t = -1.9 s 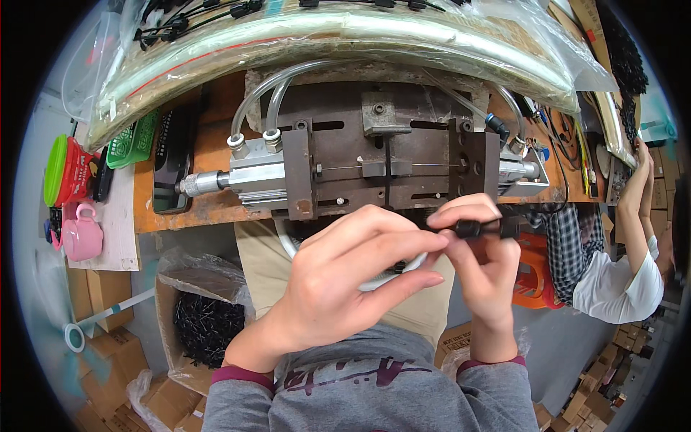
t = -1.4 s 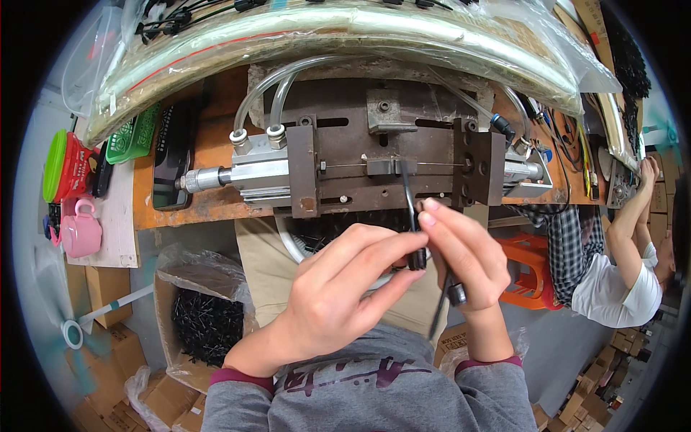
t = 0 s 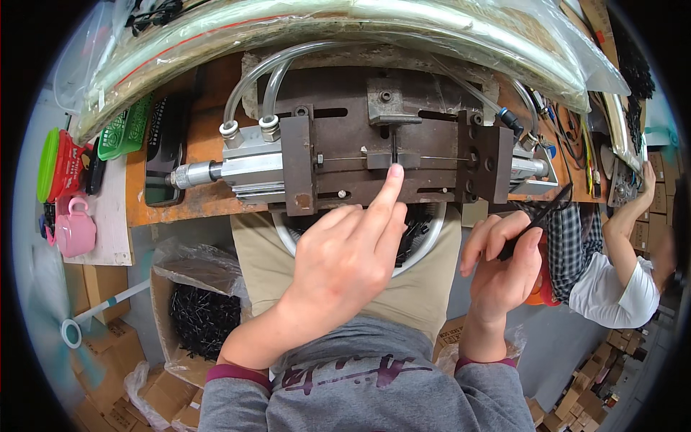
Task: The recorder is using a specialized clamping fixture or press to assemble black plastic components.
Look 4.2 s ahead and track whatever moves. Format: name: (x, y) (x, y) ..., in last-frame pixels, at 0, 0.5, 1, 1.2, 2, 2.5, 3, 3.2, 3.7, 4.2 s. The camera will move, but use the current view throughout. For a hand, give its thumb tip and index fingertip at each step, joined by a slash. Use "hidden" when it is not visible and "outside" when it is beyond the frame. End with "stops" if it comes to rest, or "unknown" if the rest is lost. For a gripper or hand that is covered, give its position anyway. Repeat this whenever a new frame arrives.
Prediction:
black plastic stem with knob: (534, 224) (468, 194) (397, 153) (393, 142) (390, 147) (391, 154) (393, 161) (393, 149) (395, 178) hidden
bunch of black plastic stems: hidden outside outside outside outside (421, 104) (488, 202) (484, 227) (467, 235) (455, 246)
left hand: (392, 231)/(393, 208) (424, 258)/(449, 228) (401, 239)/(401, 215) (397, 227)/(394, 206) (395, 235)/(393, 215) (390, 223)/(372, 164) (390, 242)/(395, 218) (394, 227)/(395, 205) (426, 281)/(442, 248) (397, 267)/(406, 241)
right hand: (532, 229)/(492, 248) (463, 214)/(432, 163) outside outside outside (404, 71)/(392, 100) (487, 172)/(466, 206) (500, 180)/(475, 217) (474, 187)/(446, 218) (456, 189)/(430, 223)

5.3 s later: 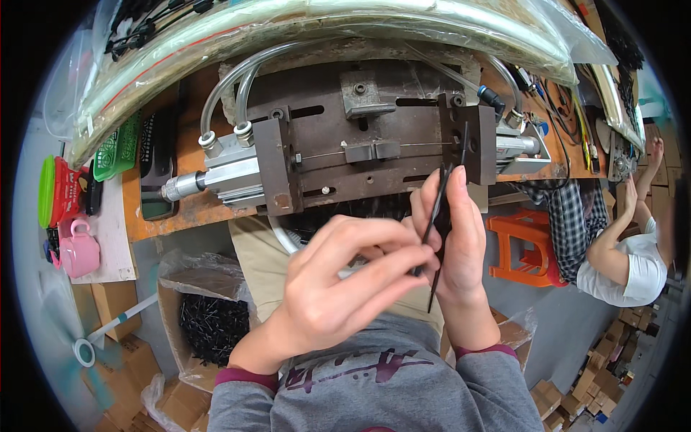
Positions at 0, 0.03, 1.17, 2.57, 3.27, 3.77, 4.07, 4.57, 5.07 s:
bunch of black plastic stems: (444, 221) (445, 221) (452, 234) (446, 252) (435, 272) (441, 258) (452, 262) (457, 254) (430, 222)
black plastic stem with knob: (429, 229) (408, 259) (377, 189) hidden hidden hidden hidden hidden hidden
black plastic stem with knob: hidden hidden hidden (373, 142) (372, 191) hidden hidden hidden hidden
black plastic stem with knob: hidden hidden hidden hidden (421, 209) (374, 149) (372, 140) (376, 172) hidden
black plastic stem with knob: hidden hidden hidden hidden hidden hidden hidden (418, 269) (406, 262)
left hand: (410, 274)/(417, 243) (406, 272)/(411, 241) (402, 271)/(419, 251) (376, 218)/(376, 195) (409, 271)/(425, 242) (371, 231)/(383, 204) (370, 222)/(376, 198) (408, 285)/(417, 255) (399, 283)/(412, 259)
right hand: (465, 166)/(435, 210) (468, 166)/(436, 210) (479, 164)/(458, 212) (460, 212)/(439, 250) (459, 206)/(397, 248) (458, 196)/(414, 233) (477, 203)/(437, 236) (466, 209)/(460, 199) (443, 206)/(445, 157)

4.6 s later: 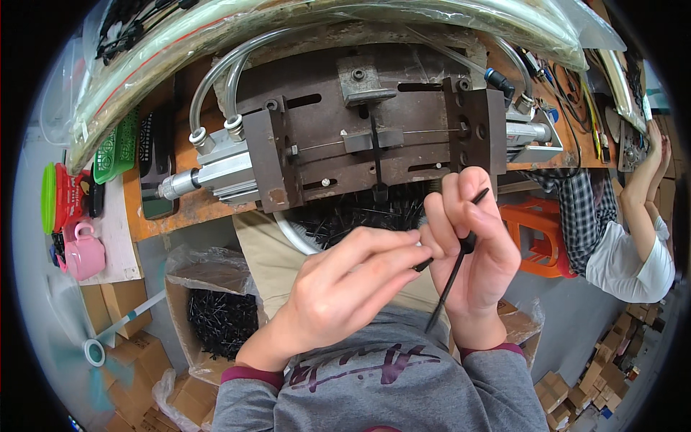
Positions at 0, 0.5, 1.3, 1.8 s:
bunch of black plastic stems: (464, 248) (436, 214) (438, 240) (532, 190)
black plastic stem with knob: (423, 264) (411, 256) (376, 142) (374, 125)
left hand: (414, 280)/(423, 249) (405, 277)/(417, 253) (377, 227)/(387, 200) (378, 211)/(381, 187)
right hand: (474, 200)/(467, 189) (449, 197)/(451, 144) (469, 231)/(470, 213) (541, 244)/(547, 188)

